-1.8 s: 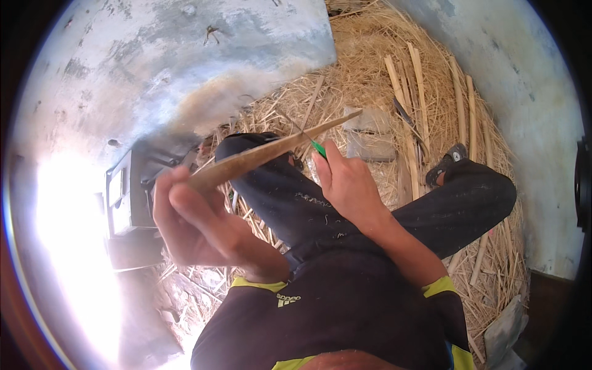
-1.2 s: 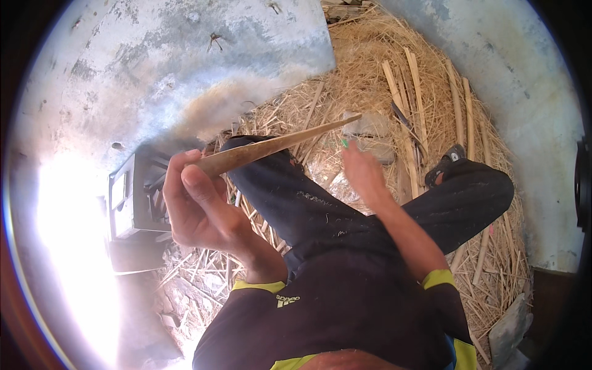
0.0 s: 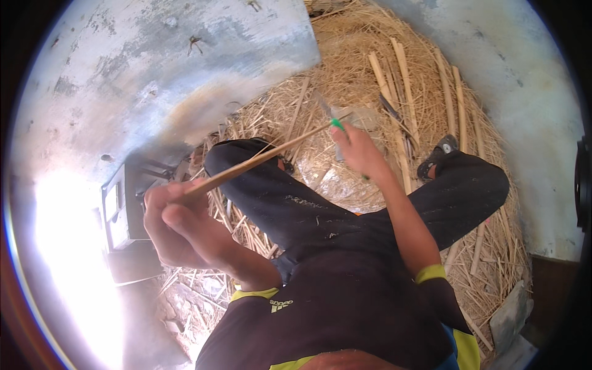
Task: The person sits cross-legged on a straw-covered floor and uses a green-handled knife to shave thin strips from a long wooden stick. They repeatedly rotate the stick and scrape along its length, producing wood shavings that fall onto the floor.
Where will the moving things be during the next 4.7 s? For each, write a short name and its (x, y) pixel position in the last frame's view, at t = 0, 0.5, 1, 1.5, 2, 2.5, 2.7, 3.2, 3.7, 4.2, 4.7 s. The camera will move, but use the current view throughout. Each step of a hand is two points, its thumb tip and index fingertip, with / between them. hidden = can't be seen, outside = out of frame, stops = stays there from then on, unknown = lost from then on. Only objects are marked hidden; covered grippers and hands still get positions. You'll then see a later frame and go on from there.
long wooden stick: (262, 158) (278, 166) (281, 158) (283, 158) (276, 156) (280, 158) (277, 159) (275, 152) (275, 145) (278, 147) (283, 147)
green-handled knife: (335, 122) (298, 182) (327, 158) (291, 198) (294, 177) (334, 155) (309, 168) (309, 160) (312, 149) (327, 140) (315, 132)
left hand: (158, 216)/(166, 183) (189, 258)/(189, 212) (164, 223)/(175, 193) (181, 253)/(195, 219) (171, 243)/(183, 217) (164, 229)/(175, 199) (164, 230)/(171, 197) (150, 217)/(156, 190) (145, 201)/(155, 179) (146, 193)/(156, 178) (153, 202)/(163, 180)
right hand: (336, 136)/(339, 137) (301, 192)/(314, 187) (321, 170)/(331, 166) (294, 206)/(306, 202) (297, 193)/(310, 191) (321, 169)/(332, 166) (311, 170)/(322, 168) (316, 166)/(325, 160) (310, 159)/(319, 156) (324, 150)/(332, 148) (334, 142)/(336, 140)

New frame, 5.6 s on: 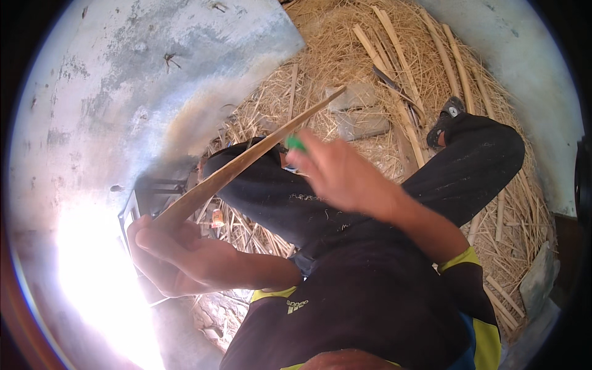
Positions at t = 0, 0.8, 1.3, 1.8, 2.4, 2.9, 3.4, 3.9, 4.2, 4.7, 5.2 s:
long wooden stick: (249, 157) (268, 152) (263, 147) (272, 141) (263, 145) (261, 146) (255, 146) (243, 149) (247, 154) (235, 182) (264, 173)
green-handled knife: (292, 142) (326, 138) (303, 139) (299, 122) (332, 122) (320, 118) (332, 105) (332, 109) (344, 112) (293, 152) (278, 188)
left hand: (132, 232)/(139, 212) (136, 234)/(148, 214) (130, 237)/(135, 214) (128, 220)/(140, 201) (126, 225)/(135, 207) (126, 228)/(134, 210) (121, 210)/(128, 197) (125, 208)/(133, 200) (130, 205)/(140, 198) (148, 226)/(170, 213) (159, 254)/(178, 222)
right hand: (300, 153)/(306, 145) (319, 157)/(331, 151) (315, 148)/(325, 143) (307, 135)/(311, 128) (342, 133)/(343, 128) (326, 130)/(335, 126) (341, 117)/(340, 112) (341, 119)/(343, 114) (351, 132)/(352, 123) (298, 163)/(301, 152) (287, 192)/(298, 183)

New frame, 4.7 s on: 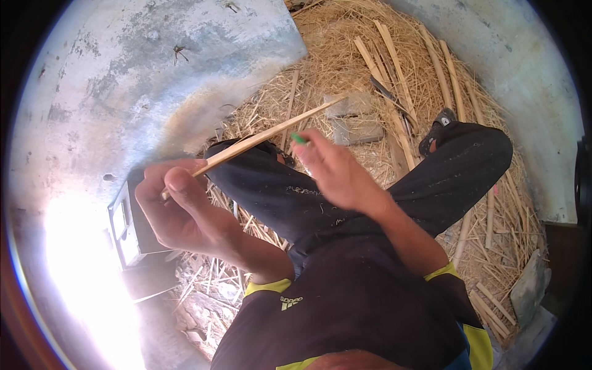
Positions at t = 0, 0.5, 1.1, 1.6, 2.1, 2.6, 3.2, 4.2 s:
long wooden stick: (253, 142) (281, 135) (275, 129) (268, 129) (274, 124) (270, 130) (270, 130) (275, 127)
green-handled knife: (298, 138) (282, 170) (293, 149) (336, 134) (294, 163) (296, 146) (305, 137) (315, 128)
left hand: (161, 169)/(180, 170) (170, 193)/(189, 178) (149, 190)/(170, 176) (140, 185)/(163, 177) (153, 211)/(175, 193) (147, 206)/(173, 190) (138, 201)/(168, 183) (164, 164)/(169, 170)
right hand: (303, 147)/(305, 141) (291, 173)/(301, 168) (298, 153)/(311, 155) (330, 138)/(339, 142) (295, 167)/(302, 169) (293, 161)/(307, 169) (309, 140)/(319, 150) (312, 126)/(317, 139)

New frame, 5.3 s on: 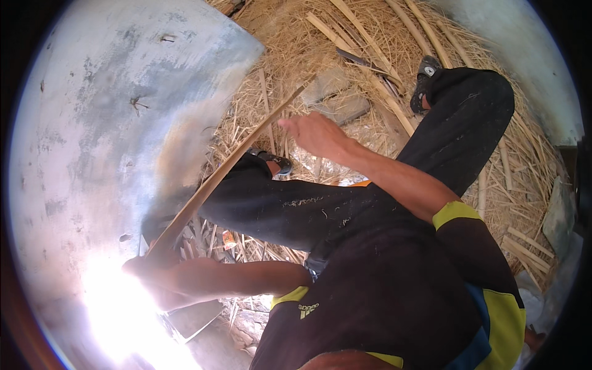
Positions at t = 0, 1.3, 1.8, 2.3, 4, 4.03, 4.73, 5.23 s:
long wooden stick: (225, 168) (233, 168) (234, 208) (236, 193) (254, 157) (252, 157) (254, 151) (250, 151)
green-handled knife: hidden (303, 131) (272, 235) (278, 181) (272, 188) (270, 185) (262, 197) (329, 131)
left hand: (115, 263)/(132, 251) (181, 266)/(184, 255) (206, 315)/(199, 299) (207, 244)/(205, 238) (232, 213)/(224, 216) (231, 213)/(223, 216) (239, 205)/(231, 210) (220, 204)/(220, 207)
right hand: (281, 121)/(301, 139) (303, 129)/(313, 143) (279, 244)/(290, 232) (283, 194)/(297, 194) (279, 198)/(295, 189) (280, 195)/(294, 186) (271, 210)/(284, 200) (334, 137)/(338, 137)

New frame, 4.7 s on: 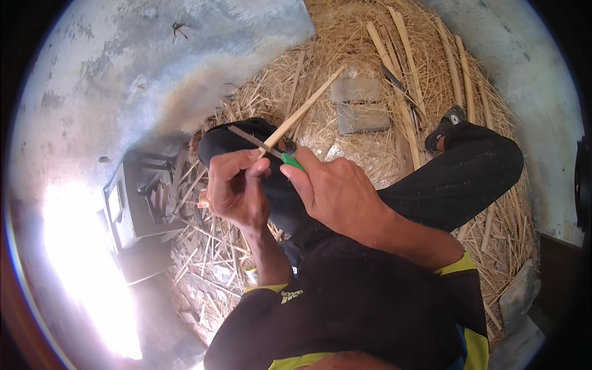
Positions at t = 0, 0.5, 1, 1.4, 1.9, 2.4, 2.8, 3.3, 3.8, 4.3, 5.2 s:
long wooden stick: (301, 111) (300, 109) (303, 103) (303, 102) (292, 98) (289, 106) (314, 100) (288, 121) (303, 93) (310, 81) (304, 79)
green-handled knife: (286, 158) (361, 127) (325, 132) (296, 161) (338, 139) (315, 124) (298, 128) (371, 135) (288, 133) (326, 112) (317, 116)
left hand: (262, 156)/(252, 158) (246, 147)/(244, 150) (266, 153)/(252, 153) (280, 153)/(255, 149) (244, 140)/(232, 139) (222, 159)/(218, 151) (262, 139)/(258, 137) (186, 175)/(188, 167) (213, 107)/(226, 123) (219, 87)/(237, 102) (160, 173)/(224, 160)
right hand: (292, 174)/(305, 169) (364, 134)/(365, 137) (327, 145)/(336, 146) (298, 178)/(310, 177) (340, 145)/(348, 150) (314, 135)/(326, 141) (304, 138)/(318, 136) (372, 131)/(375, 130) (294, 148)/(307, 144) (327, 121)/(337, 121) (314, 128)/(326, 124)

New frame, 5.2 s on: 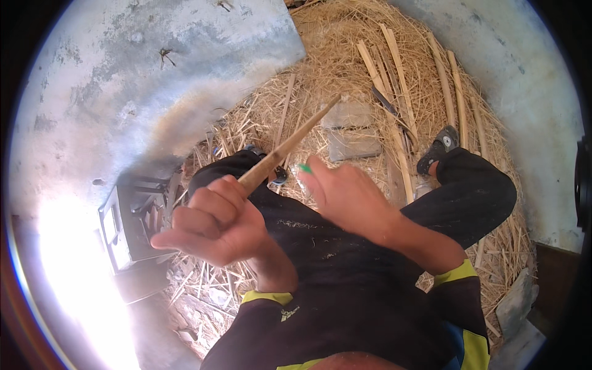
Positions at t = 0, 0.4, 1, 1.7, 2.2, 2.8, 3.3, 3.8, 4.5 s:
long wooden stick: (289, 144) (294, 150) (293, 155) (291, 158) (282, 200) (283, 237) (285, 241) (274, 249) (275, 275)
green-handled knife: (304, 168) (294, 190) (296, 190) (318, 162) (288, 229) (283, 245) (356, 184) (281, 254) (322, 206)
left hand: (155, 249)/(212, 234) (170, 258)/(227, 244) (165, 258)/(223, 243) (182, 274)/(229, 255) (134, 361)/(189, 348) outside/(204, 365) outside/(197, 346) outside/(201, 354) outside/(202, 346)
right hand: (301, 182)/(314, 175) (302, 199)/(311, 188) (301, 197)/(314, 187) (315, 176)/(326, 170) (294, 241)/(307, 230) (293, 258)/(310, 249) (353, 194)/(362, 190) (287, 271)/(305, 259) (323, 218)/(339, 217)

